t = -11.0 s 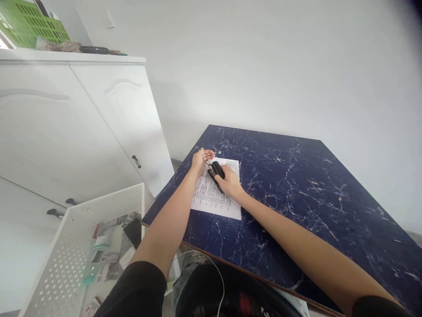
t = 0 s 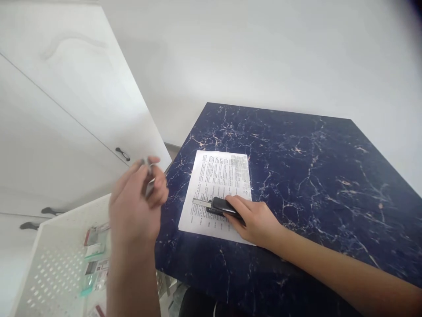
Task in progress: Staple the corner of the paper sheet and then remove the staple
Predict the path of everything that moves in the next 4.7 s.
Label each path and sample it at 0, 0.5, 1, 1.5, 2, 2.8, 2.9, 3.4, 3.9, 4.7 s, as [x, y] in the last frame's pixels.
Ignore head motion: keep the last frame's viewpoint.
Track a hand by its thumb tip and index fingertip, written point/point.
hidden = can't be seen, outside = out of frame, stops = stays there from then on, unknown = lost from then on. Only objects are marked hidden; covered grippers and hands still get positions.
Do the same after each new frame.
black stapler with orange button: [224, 208] [249, 195] [250, 194] [249, 194] [250, 196] [269, 207] [269, 207] [269, 207] [269, 207] [259, 201]
small strip of staples: [149, 176] [219, 143] [215, 174] [213, 187] [219, 190] [282, 180] hidden hidden hidden [345, 154]
left hand: [151, 164]/[158, 162] [218, 144]/[222, 144] [229, 185]/[230, 179] [229, 195]/[227, 187] [231, 200]/[230, 191] [297, 188]/[302, 168] [312, 192]/[316, 170] [246, 162]/[244, 159] [214, 176]/[213, 170] [238, 191]/[237, 188]
right hand: [229, 212]/[224, 200] [254, 199]/[251, 187] [253, 199]/[250, 188] [252, 201]/[249, 188] [252, 201]/[249, 188] [278, 212]/[281, 189] [289, 208]/[288, 189] [304, 164]/[304, 160] [332, 153]/[329, 153] [256, 202]/[253, 189]

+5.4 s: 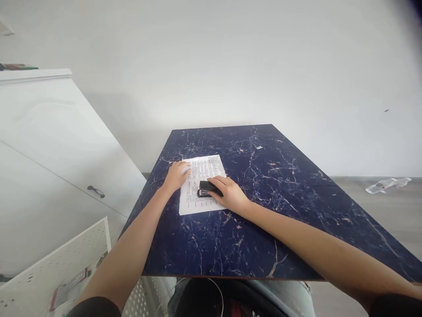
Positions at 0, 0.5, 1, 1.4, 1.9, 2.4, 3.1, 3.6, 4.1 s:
black stapler with orange button: [210, 188] [202, 208] [200, 214] [206, 213] [240, 205] [269, 163] [267, 172] [266, 173] [259, 175]
printed paper sheets: [203, 183] [196, 199] [196, 203] [201, 203] [231, 194] [233, 194] [235, 190] [236, 188] [234, 182]
left hand: [190, 169]/[192, 167] [189, 169]/[191, 164] [191, 171]/[193, 167] [193, 172]/[196, 167] [205, 173]/[207, 169] [210, 172]/[212, 164] [217, 176]/[221, 169] [219, 179]/[222, 174] [220, 180]/[223, 174]
right hand: [210, 192]/[206, 182] [202, 212]/[197, 200] [199, 219]/[197, 207] [209, 219]/[205, 210] [239, 211]/[235, 200] [266, 168]/[264, 163] [259, 174]/[257, 171] [264, 163]/[271, 175] [260, 165]/[262, 177]

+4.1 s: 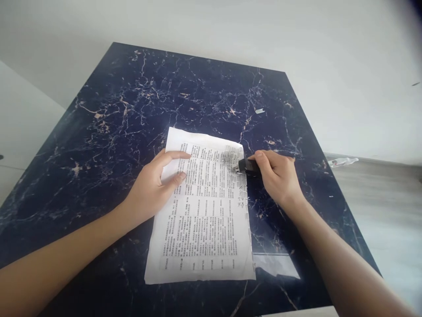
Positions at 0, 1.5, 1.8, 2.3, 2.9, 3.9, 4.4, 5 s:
black stapler with orange button: [251, 166] [249, 167] [248, 167] [244, 167] [248, 163] [195, 172] [182, 181] [253, 177]
printed paper sheets: [202, 203] [205, 207] [205, 207] [205, 207] [205, 203] [204, 196] [202, 195] [261, 190]
left hand: [183, 171]/[190, 157] [186, 173]/[191, 159] [187, 173]/[191, 159] [186, 173]/[190, 159] [182, 172]/[189, 155] [152, 132]/[149, 144] [134, 127]/[109, 144] [141, 132]/[115, 149]
right hand: [258, 151]/[254, 169] [259, 154]/[245, 165] [256, 154]/[244, 165] [250, 157]/[245, 170] [255, 155]/[247, 160] [193, 196]/[203, 192] [179, 219]/[173, 178] [270, 205]/[255, 170]

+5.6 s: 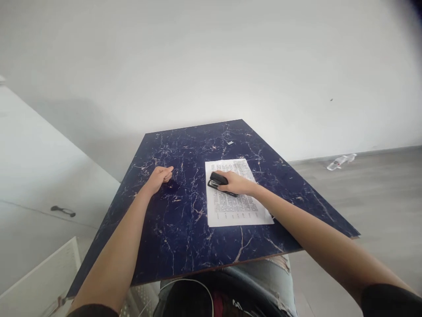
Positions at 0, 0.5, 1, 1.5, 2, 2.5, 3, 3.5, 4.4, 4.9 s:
black stapler with orange button: [221, 182] [192, 186] [191, 187] [239, 189] [243, 192] [243, 192] [218, 188] [178, 187] [171, 189] [145, 200]
printed paper sheets: [234, 191] [207, 195] [207, 196] [253, 198] [254, 201] [254, 201] [229, 200] [193, 196] [191, 197] [166, 202]
left hand: [174, 167]/[162, 178] [174, 168]/[162, 179] [173, 168]/[162, 178] [173, 168]/[162, 178] [172, 166]/[160, 177] [152, 160]/[144, 172] [102, 164]/[108, 178] [92, 167]/[103, 181] [100, 166]/[106, 179] [101, 166]/[107, 179]
right hand: [219, 188]/[212, 176] [189, 193]/[183, 187] [189, 194]/[183, 186] [231, 192]/[224, 179] [224, 150]/[227, 145] [217, 151]/[219, 145] [198, 150]/[201, 145] [149, 162]/[150, 158] [166, 179]/[161, 171] [142, 181]/[138, 178]

